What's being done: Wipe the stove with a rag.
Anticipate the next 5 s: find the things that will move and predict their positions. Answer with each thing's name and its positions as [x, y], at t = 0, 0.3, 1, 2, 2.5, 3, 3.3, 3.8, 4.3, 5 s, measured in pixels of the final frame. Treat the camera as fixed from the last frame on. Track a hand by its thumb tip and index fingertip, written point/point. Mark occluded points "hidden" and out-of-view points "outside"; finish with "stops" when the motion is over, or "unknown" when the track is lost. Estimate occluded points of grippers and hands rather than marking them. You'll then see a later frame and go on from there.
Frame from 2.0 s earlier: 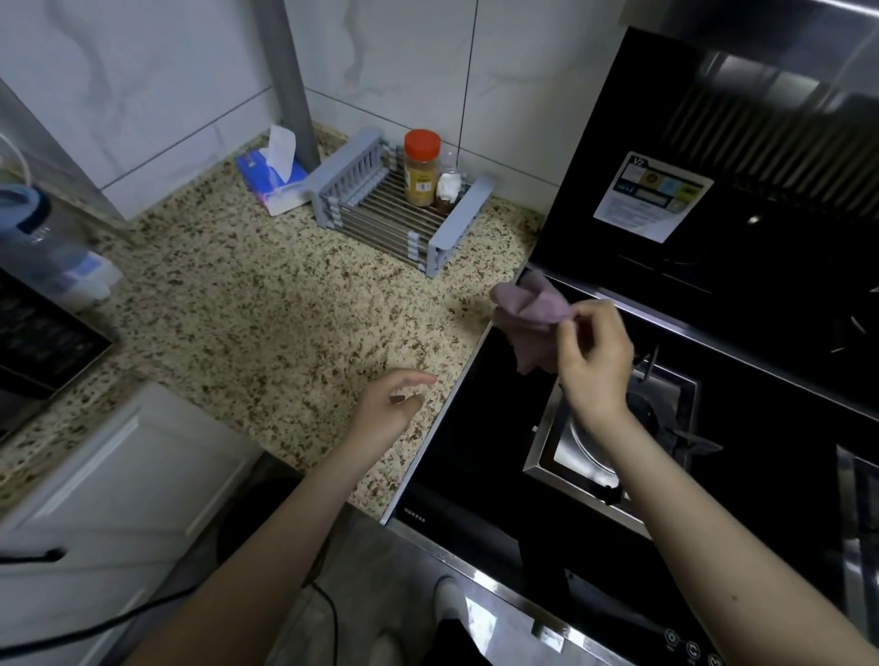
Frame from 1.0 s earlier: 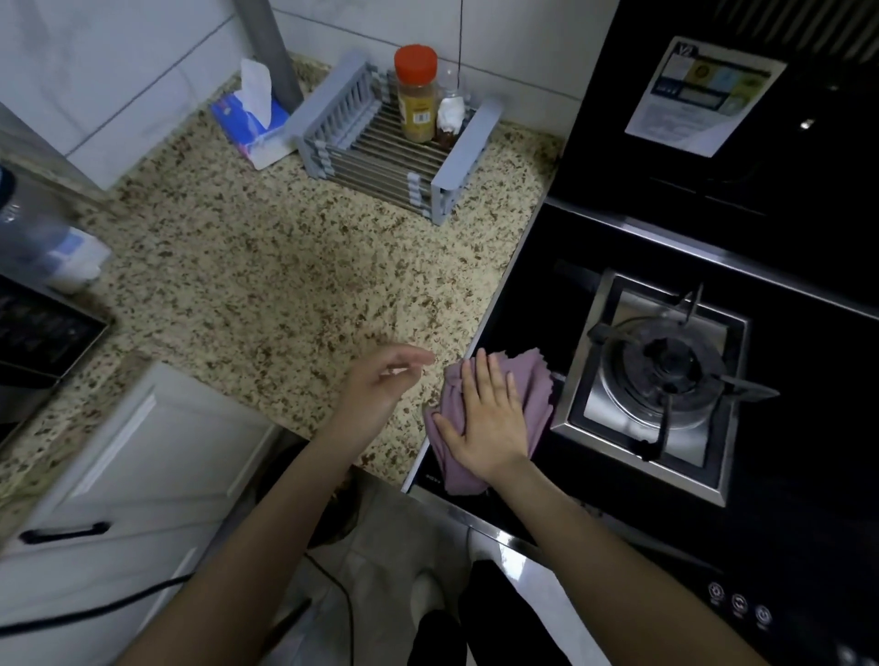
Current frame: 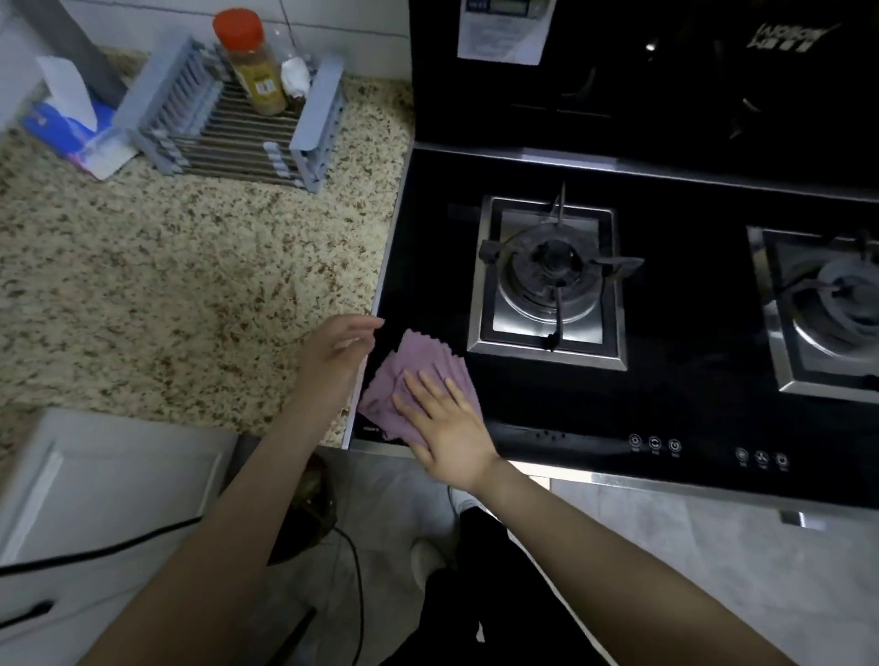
purple rag: [416, 386] [541, 400] [406, 401] [388, 381] [407, 237] [455, 172] [529, 175] [684, 190] outside outside
left hand: [369, 333]/[382, 319] [404, 326]/[420, 310] [308, 347]/[316, 334] [235, 347]/[234, 333] [305, 232]/[311, 224] [357, 178]/[370, 167] [389, 162]/[404, 151] [444, 184]/[460, 174] [551, 235]/[580, 221] [648, 253]/[679, 241]
right hand: [406, 439]/[395, 394] [557, 402]/[554, 389] [377, 455]/[402, 409] [365, 416]/[378, 366] [391, 259]/[400, 225] [456, 187]/[455, 170] [537, 167]/[543, 167] [681, 197]/[694, 194] outside outside

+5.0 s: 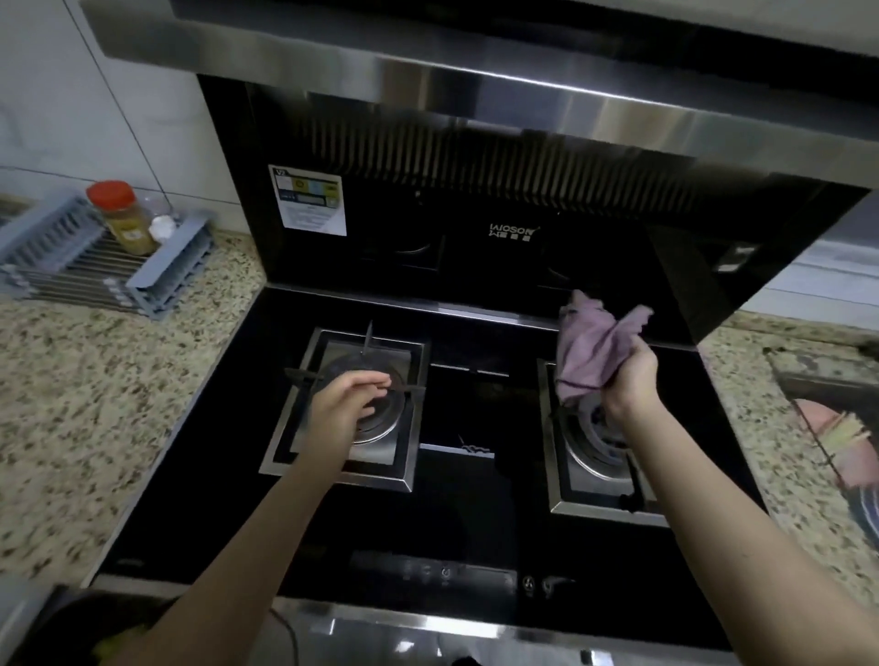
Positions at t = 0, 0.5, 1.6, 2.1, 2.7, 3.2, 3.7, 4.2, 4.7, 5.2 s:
purple rag: [593, 345] [488, 404] [473, 467] [479, 436] [437, 481] [493, 418] [416, 534] [515, 476] [536, 545] [717, 575]
left hand: [371, 388]/[388, 379] [394, 398]/[410, 388] [387, 450]/[400, 434] [396, 416]/[407, 403] [366, 442]/[383, 427] [392, 446]/[407, 432] [395, 477]/[411, 459] [419, 514]/[441, 499] [471, 518]/[494, 509] [559, 505]/[587, 501]
right hand: [613, 332]/[592, 317] [489, 369]/[484, 355] [456, 448]/[435, 434] [499, 428]/[494, 405] [408, 503]/[413, 452] [465, 424]/[474, 391] [383, 562]/[385, 507] [485, 482]/[496, 446] [507, 559]/[507, 510] [683, 577]/[692, 536]

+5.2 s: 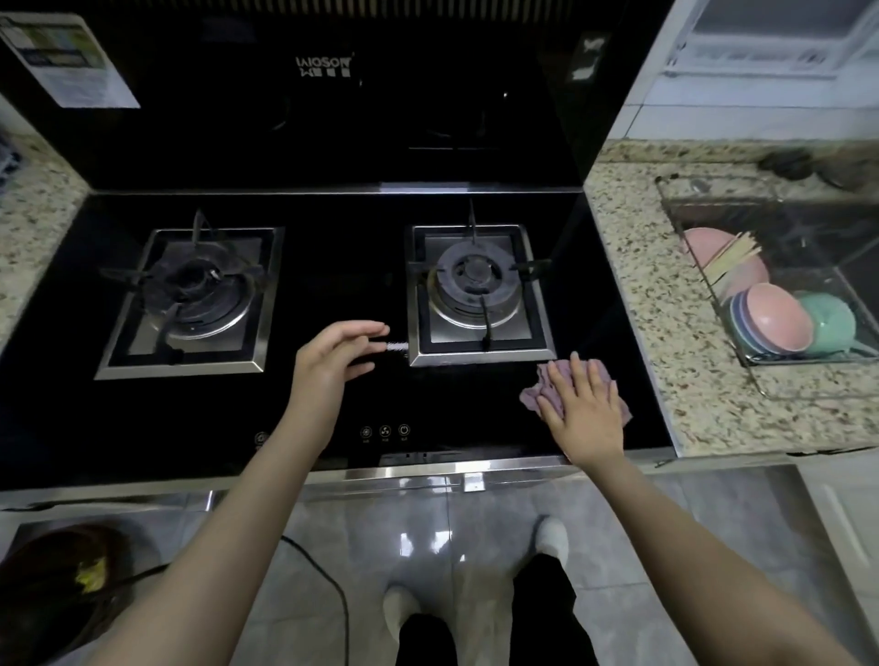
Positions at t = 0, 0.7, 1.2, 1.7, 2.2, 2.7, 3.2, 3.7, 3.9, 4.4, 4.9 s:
purple rag: [573, 391] [580, 278] [546, 208] [579, 291] [658, 365] outside outside outside outside outside outside
left hand: [360, 338]/[383, 327] [478, 262]/[495, 248] [450, 270]/[465, 250] [462, 308]/[475, 288] [559, 401]/[580, 385] outside outside outside outside outside outside
right hand: [542, 399]/[554, 363] [557, 289]/[556, 262] [527, 219]/[522, 198] [561, 305]/[551, 286] [644, 346]/[641, 331] outside outside outside outside outside outside

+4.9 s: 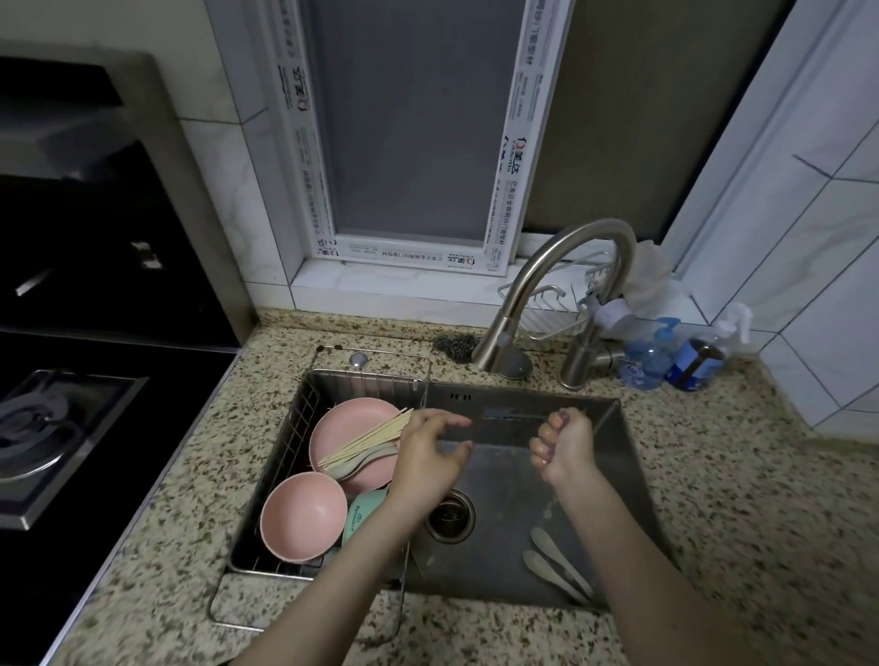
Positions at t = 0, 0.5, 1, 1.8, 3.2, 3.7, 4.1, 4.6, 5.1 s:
purple rag: [556, 434] [584, 369] [523, 500] [59, 482] outside outside outside outside outside
left hand: [470, 441]/[471, 421] [454, 428]/[453, 420] [382, 442]/[387, 448] outside outside outside outside outside outside
right hand: [558, 416]/[564, 429] [600, 326]/[572, 345] [511, 478]/[502, 470] [86, 437]/[58, 455] outside outside outside outside outside

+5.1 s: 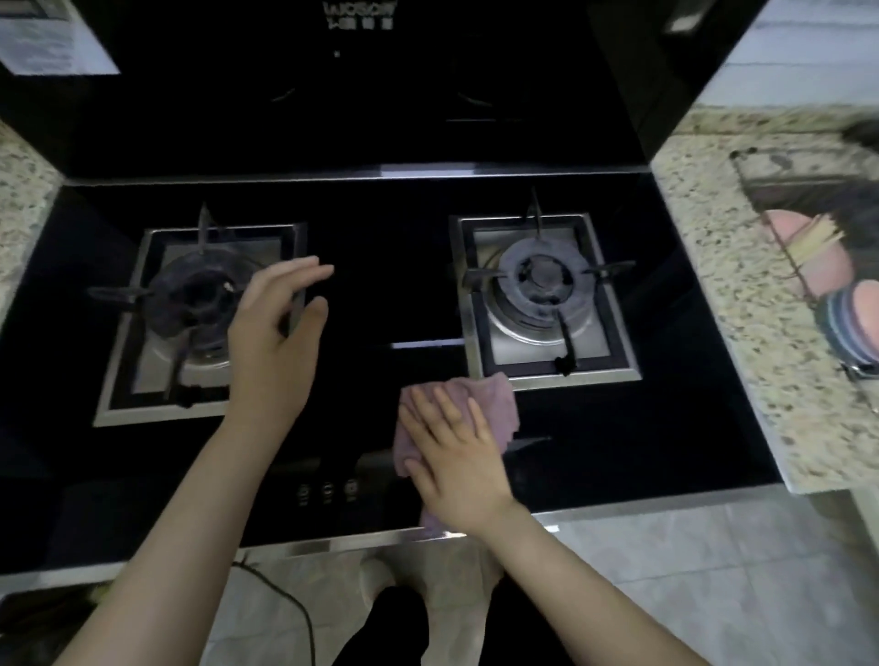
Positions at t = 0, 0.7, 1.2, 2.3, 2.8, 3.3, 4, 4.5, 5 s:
purple rag: [457, 428] [692, 322] [640, 201] [645, 216] [692, 362] [745, 485] outside outside outside
left hand: [314, 301]/[331, 268] [584, 252]/[608, 226] [572, 233]/[581, 214] [572, 194]/[601, 162] [643, 226]/[664, 204] [673, 357]/[687, 334] outside outside outside
right hand: [413, 465]/[407, 416] [661, 347]/[637, 301] [608, 215]/[599, 181] [619, 225]/[602, 199] [658, 388]/[640, 345] [704, 495]/[671, 476] outside outside outside

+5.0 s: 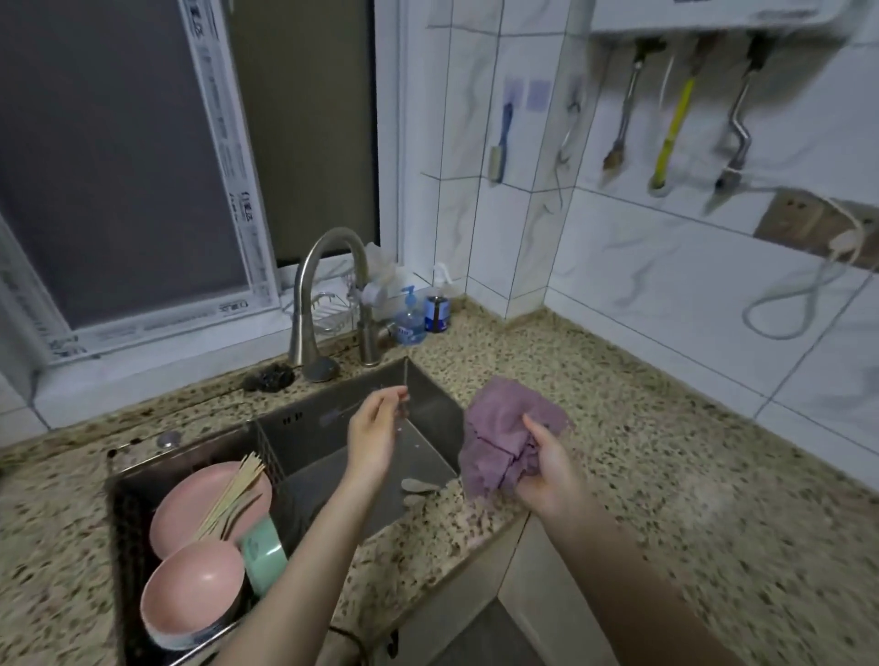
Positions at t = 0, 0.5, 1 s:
purple rag: [505, 437] [389, 345] [321, 307]
left hand: [392, 392]/[409, 388] [301, 352]/[318, 349] [266, 354]/[270, 345]
right hand: [519, 416]/[495, 417] [402, 321]/[386, 322] [326, 290]/[327, 293]

